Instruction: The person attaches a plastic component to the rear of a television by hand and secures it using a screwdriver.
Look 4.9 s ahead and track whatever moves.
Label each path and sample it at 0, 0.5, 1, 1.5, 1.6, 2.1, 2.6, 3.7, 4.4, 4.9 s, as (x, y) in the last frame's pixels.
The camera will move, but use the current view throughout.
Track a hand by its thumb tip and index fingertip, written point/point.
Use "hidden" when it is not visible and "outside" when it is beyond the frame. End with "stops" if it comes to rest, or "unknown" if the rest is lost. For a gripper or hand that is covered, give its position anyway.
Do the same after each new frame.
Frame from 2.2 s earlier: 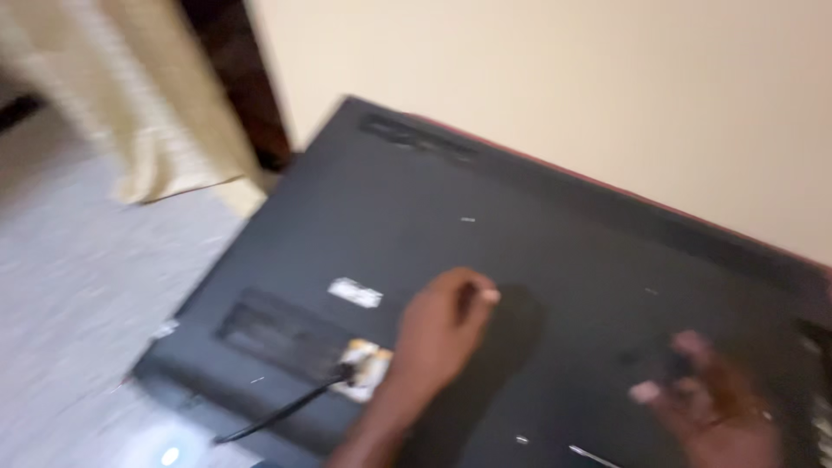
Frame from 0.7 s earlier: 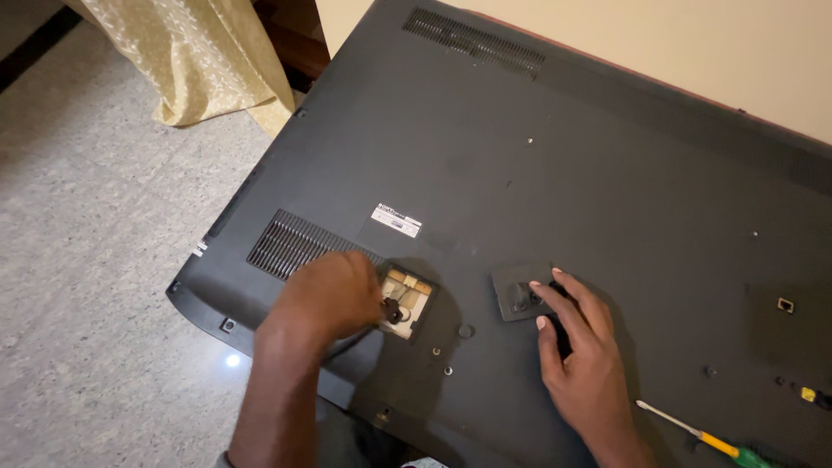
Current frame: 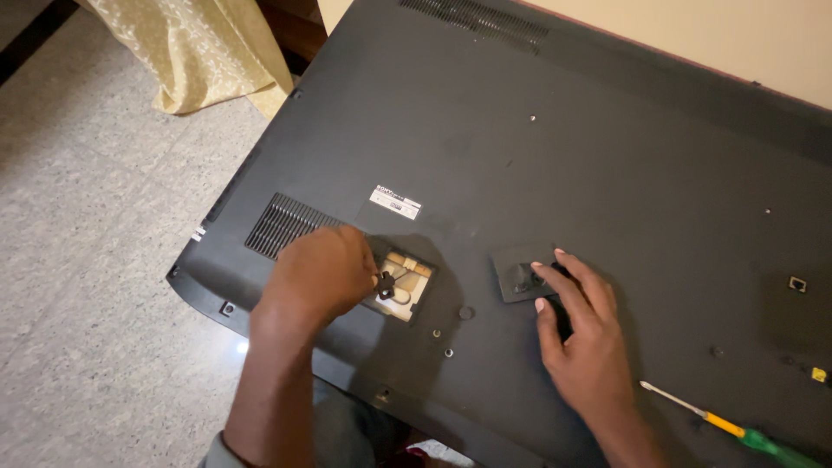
black square plastic cover: (524, 273) (524, 273) (524, 273) (524, 273) (524, 273) (524, 273) (524, 273) (492, 289) (491, 272) (488, 270)
black power cord: (381, 289) (389, 287) (304, 366) (312, 361) (318, 359) (311, 358) (366, 319) (342, 337) (385, 302) (383, 298)
left hand: (369, 267)/(362, 270) (386, 288)/(383, 267) (397, 307)/(403, 302) (409, 335)/(399, 303) (412, 341)/(397, 297) (419, 359)/(393, 291) (309, 267)/(307, 237) (347, 308)/(323, 302) (382, 341)/(378, 319) (380, 310)/(369, 306)
right hand: (540, 302)/(539, 266) (541, 304)/(541, 266) (545, 305)/(547, 267) (545, 305)/(547, 267) (545, 304)/(548, 267) (543, 303)/(544, 267) (519, 312)/(545, 270) (494, 322)/(502, 283) (506, 312)/(512, 274) (485, 305)/(497, 269)

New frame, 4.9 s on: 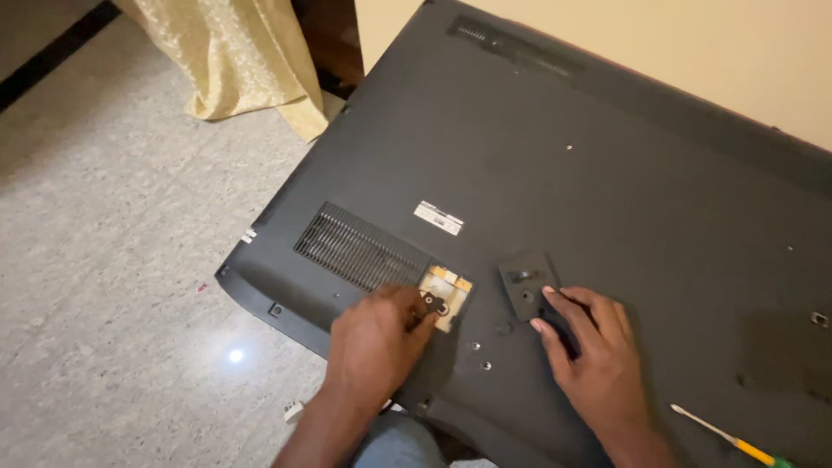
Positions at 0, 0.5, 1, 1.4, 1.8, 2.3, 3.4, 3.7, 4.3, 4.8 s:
black square plastic cover: (529, 286) (542, 285) (544, 285) (541, 281) (522, 280) (445, 279) (433, 286) (432, 284) (433, 290) (432, 291)
black power cord: (429, 306) (442, 301) (443, 299) (436, 299) (400, 348) stops
left hand: (427, 317)/(415, 312) (426, 302)/(424, 302) (446, 305)/(433, 296) (438, 308)/(425, 290) (353, 165)/(337, 170) (401, 284)/(386, 290) (404, 289)/(386, 297) (412, 269)/(405, 267) (419, 282)/(400, 273) (421, 291)/(403, 271)
right hand: (531, 319)/(544, 285) (549, 323)/(563, 291) (549, 320)/(565, 289) (544, 321)/(562, 290) (523, 322)/(541, 256) (448, 319)/(458, 274) (443, 306)/(449, 260) (442, 312)/(449, 261) (433, 323)/(448, 270) (451, 317)/(449, 268)

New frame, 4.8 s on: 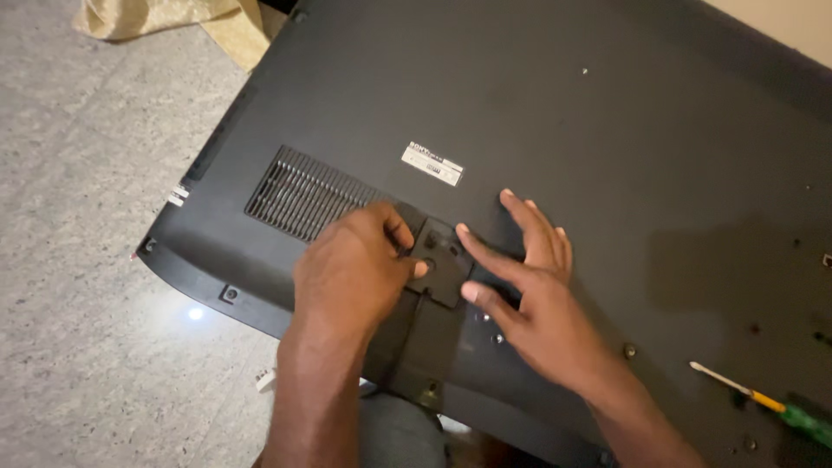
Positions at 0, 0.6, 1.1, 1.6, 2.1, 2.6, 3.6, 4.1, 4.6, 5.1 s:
black square plastic cover: (439, 264) (441, 258) (421, 254) (425, 239) (432, 252) (428, 256) (447, 264) (444, 268) (443, 268) (434, 272)
black power cord: (408, 335) (408, 335) (408, 335) (408, 335) (408, 335) (408, 335) (408, 335) (408, 335) (408, 335) (411, 359)
left hand: (426, 265)/(401, 242) (431, 253)/(401, 245) (400, 242)/(385, 234) (411, 230)/(418, 233) (421, 239)/(425, 241) (416, 244)/(402, 246) (430, 255)/(413, 242) (430, 254)/(412, 245) (425, 251)/(404, 244) (426, 266)/(401, 247)
right hand: (464, 294)/(459, 234) (463, 282)/(513, 171) (547, 337)/(556, 290) (528, 310)/(552, 277) (535, 308)/(560, 275) (532, 308)/(556, 275) (527, 308)/(551, 276) (526, 309)/(548, 279) (426, 402)/(411, 367) (436, 371)/(430, 339)

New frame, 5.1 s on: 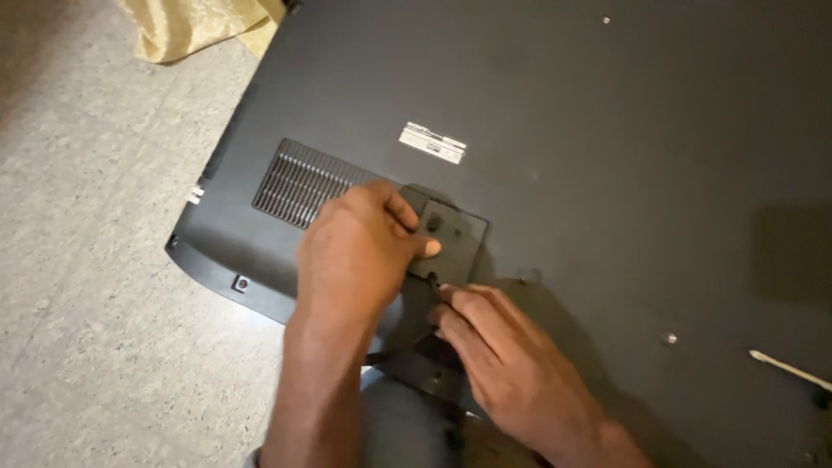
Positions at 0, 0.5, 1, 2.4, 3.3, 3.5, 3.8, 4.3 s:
black square plastic cover: (446, 244) (451, 239) (460, 241) (445, 228) (441, 239) stops
black power cord: (422, 333) (427, 313) (417, 336) (421, 322) (421, 322) (421, 322) (421, 322) (422, 275)
left hand: (436, 239)/(410, 221) (439, 240)/(413, 216) (432, 251)/(322, 137) (429, 252)/(322, 128) (421, 255)/(312, 136) (426, 258)/(320, 143) (420, 256)/(308, 139) (413, 318)/(412, 295)
right hand: (452, 345)/(442, 313) (464, 335)/(447, 302) (465, 340)/(449, 304) (469, 259)/(542, 161) (454, 286)/(528, 131) (453, 284)/(523, 127) (451, 273)/(512, 102) (437, 265)/(518, 107)

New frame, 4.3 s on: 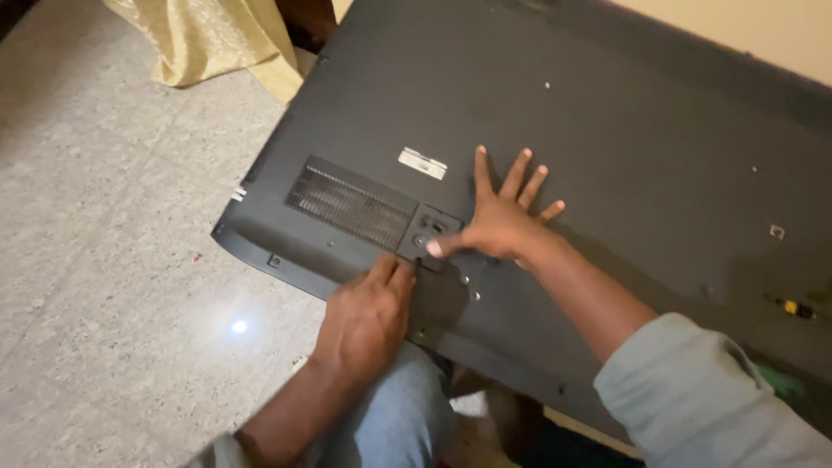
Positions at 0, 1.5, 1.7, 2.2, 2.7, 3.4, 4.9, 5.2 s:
black square plastic cover: (430, 237) (437, 238) (440, 238) (442, 229) (434, 237) (421, 233) (420, 240) (399, 218)
black power cord: (416, 265) (425, 266) (421, 269) (410, 277) (399, 286) stops
left hand: (411, 288)/(411, 274) (420, 267)/(417, 259) (420, 273)/(426, 264) (449, 299)/(434, 244) (427, 244)/(329, 152) (419, 255)/(408, 208) (438, 269)/(396, 220) (415, 241)/(383, 211)
right hand: (428, 256)/(489, 151) (442, 278)/(448, 211) (444, 273)/(449, 214) (447, 268)/(448, 204) (432, 276)/(453, 191) (503, 254)/(490, 223) (537, 231)/(512, 224) (528, 231)/(505, 223)

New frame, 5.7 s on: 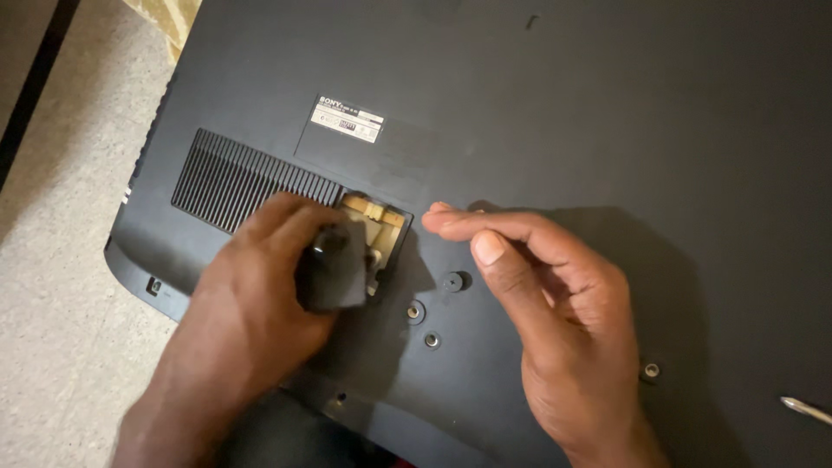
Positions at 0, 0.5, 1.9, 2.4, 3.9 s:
black square plastic cover: (333, 264) (363, 261) (261, 237) (287, 232) (347, 231)
left hand: (322, 305)/(333, 228) (329, 288)/(343, 224) (186, 162)/(337, 190) (249, 193)/(332, 204) (347, 249)/(330, 189)

